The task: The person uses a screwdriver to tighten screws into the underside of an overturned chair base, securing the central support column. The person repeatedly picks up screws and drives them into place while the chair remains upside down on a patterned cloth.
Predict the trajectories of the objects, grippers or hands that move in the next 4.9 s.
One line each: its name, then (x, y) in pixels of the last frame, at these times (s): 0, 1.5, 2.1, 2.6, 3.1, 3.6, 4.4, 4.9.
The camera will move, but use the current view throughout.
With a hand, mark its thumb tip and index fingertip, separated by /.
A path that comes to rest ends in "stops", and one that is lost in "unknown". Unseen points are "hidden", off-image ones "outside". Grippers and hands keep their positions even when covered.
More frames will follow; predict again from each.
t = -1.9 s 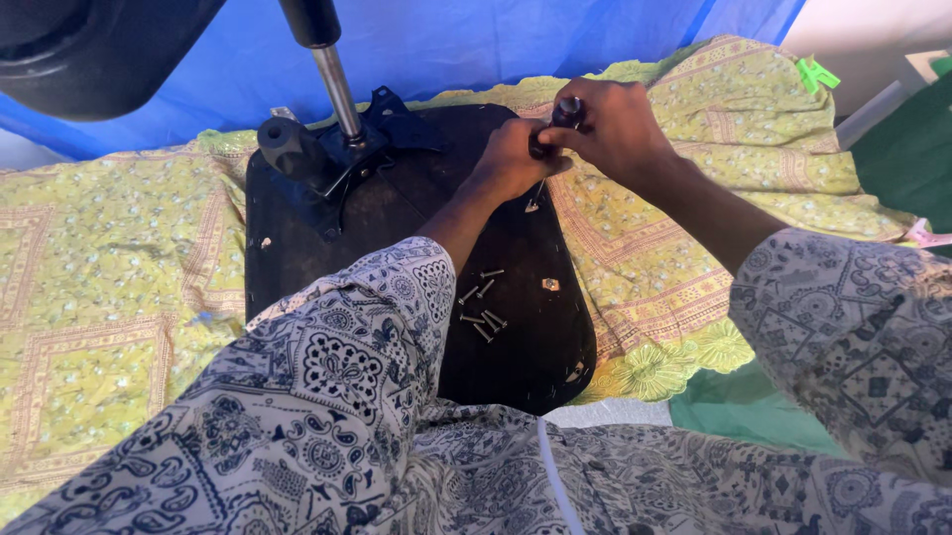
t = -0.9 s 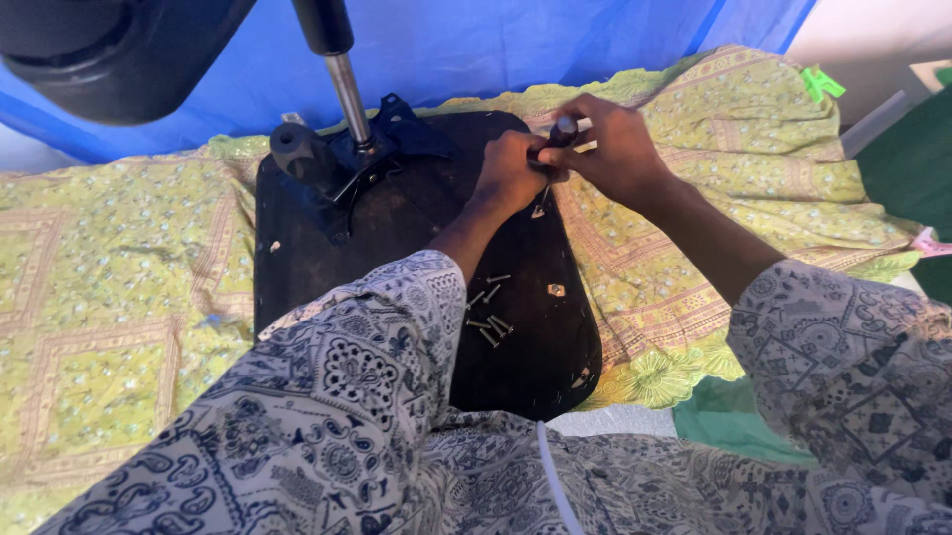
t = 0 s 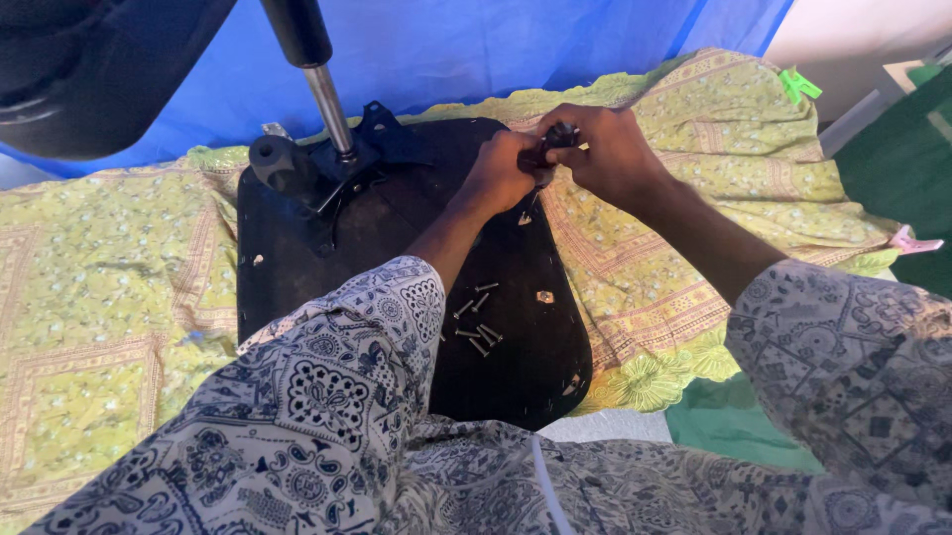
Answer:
right hand: (550, 155)/(545, 131) (535, 160)/(553, 127) (545, 154)/(544, 130) (540, 151)/(565, 131) (539, 150)/(553, 126) (539, 152)/(552, 130) (540, 157)/(568, 138) (541, 158)/(550, 131)

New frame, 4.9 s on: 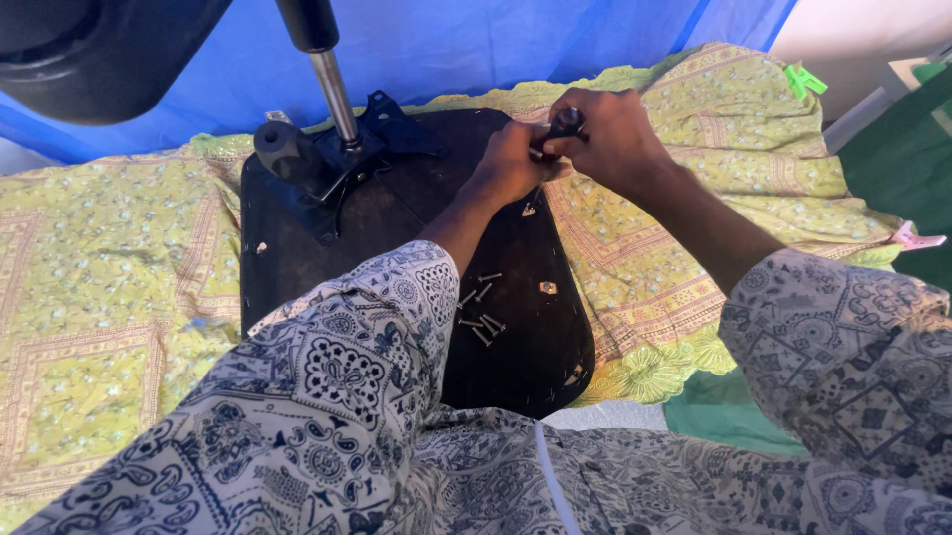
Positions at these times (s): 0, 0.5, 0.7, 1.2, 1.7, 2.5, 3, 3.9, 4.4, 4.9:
right hand: (549, 148)/(559, 121) (557, 147)/(559, 113) (553, 148)/(572, 125) (553, 147)/(549, 126) (546, 135)/(582, 133) (539, 153)/(553, 111) (540, 136)/(572, 118) (551, 142)/(568, 103) (544, 145)/(571, 127) (554, 139)/(559, 111)

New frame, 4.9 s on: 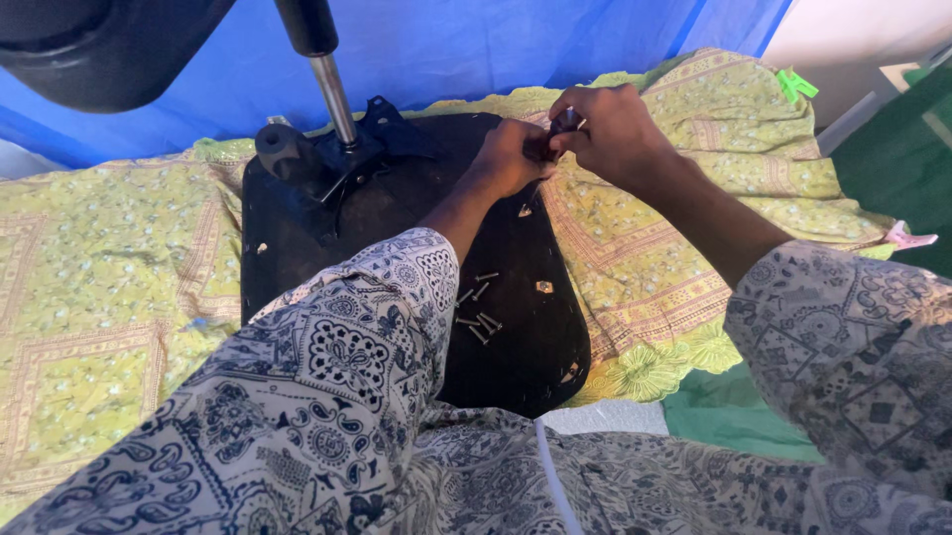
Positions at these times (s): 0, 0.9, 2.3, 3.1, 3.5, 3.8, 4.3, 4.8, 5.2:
right hand: (553, 144)/(558, 117) (537, 146)/(577, 129) (546, 139)/(575, 125) (539, 150)/(557, 122) (548, 149)/(579, 149) (560, 143)/(551, 112) (562, 160)/(571, 113) (546, 148)/(576, 129) (545, 149)/(568, 124)

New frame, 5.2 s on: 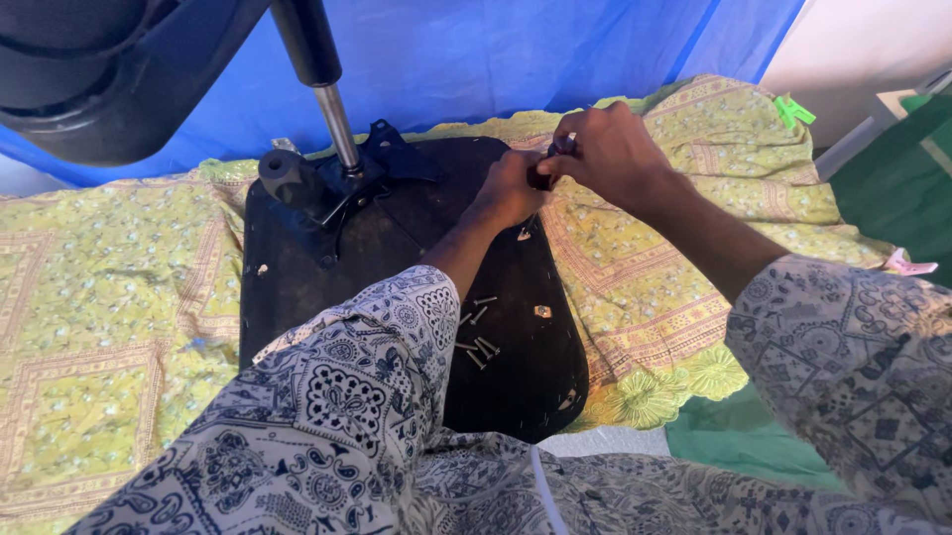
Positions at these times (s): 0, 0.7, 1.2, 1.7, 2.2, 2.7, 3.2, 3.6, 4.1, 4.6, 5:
right hand: (543, 172)/(566, 149) (537, 172)/(573, 149) (558, 169)/(551, 139) (549, 170)/(595, 156) (546, 172)/(563, 155) (557, 168)/(557, 137) (547, 168)/(545, 124) (532, 171)/(553, 144) (538, 179)/(551, 139) (544, 171)/(542, 143) (541, 169)/(549, 127)

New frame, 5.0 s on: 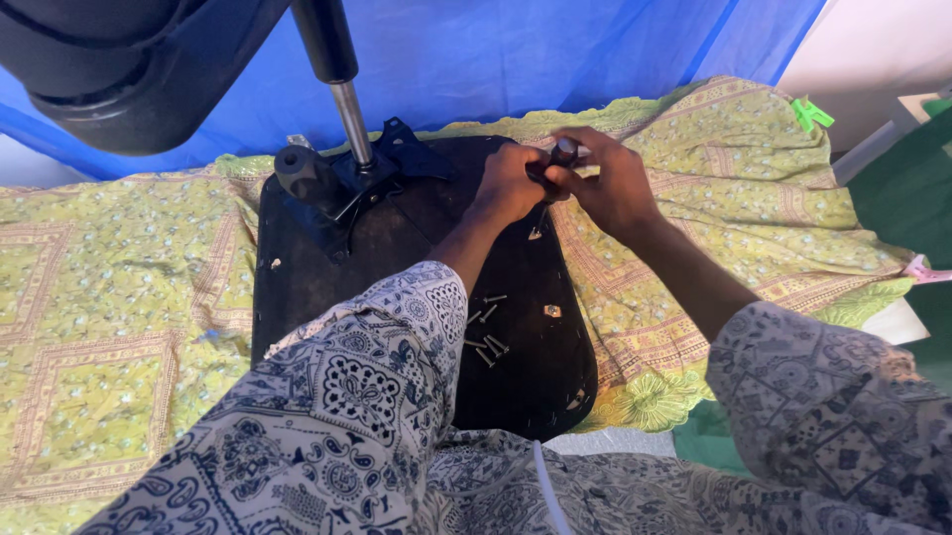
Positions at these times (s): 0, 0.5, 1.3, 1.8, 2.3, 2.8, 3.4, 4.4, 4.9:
right hand: (548, 176)/(556, 134) (542, 179)/(554, 150) (559, 178)/(550, 147) (556, 181)/(556, 141) (552, 179)/(579, 171) (545, 175)/(576, 161) (557, 191)/(552, 170) (554, 182)/(554, 165) (547, 174)/(564, 135)

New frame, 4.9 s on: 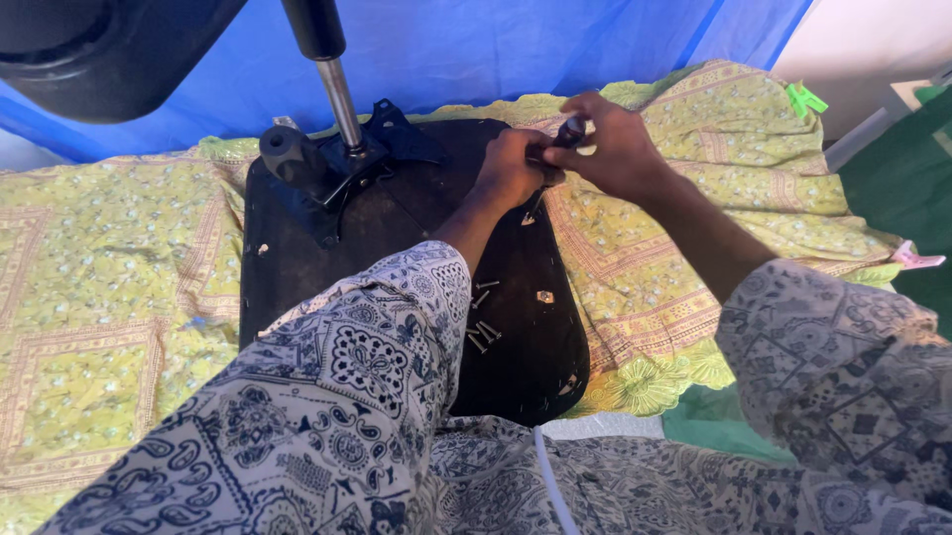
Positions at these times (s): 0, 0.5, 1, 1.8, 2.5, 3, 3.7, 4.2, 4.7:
left hand: (561, 180)/(552, 149) (565, 175)/(553, 145) (554, 182)/(553, 160) (554, 180)/(554, 148) (566, 175)/(558, 137) (571, 182)/(560, 149) (559, 179)/(553, 152) (564, 184)/(552, 162) (559, 186)/(552, 169)
right hand: (544, 153)/(562, 111) (533, 152)/(567, 137) (550, 158)/(555, 135) (548, 160)/(558, 134) (553, 162)/(551, 135) (548, 158)/(561, 136) (548, 154)/(544, 137) (544, 149)/(569, 136) (531, 146)/(577, 123)

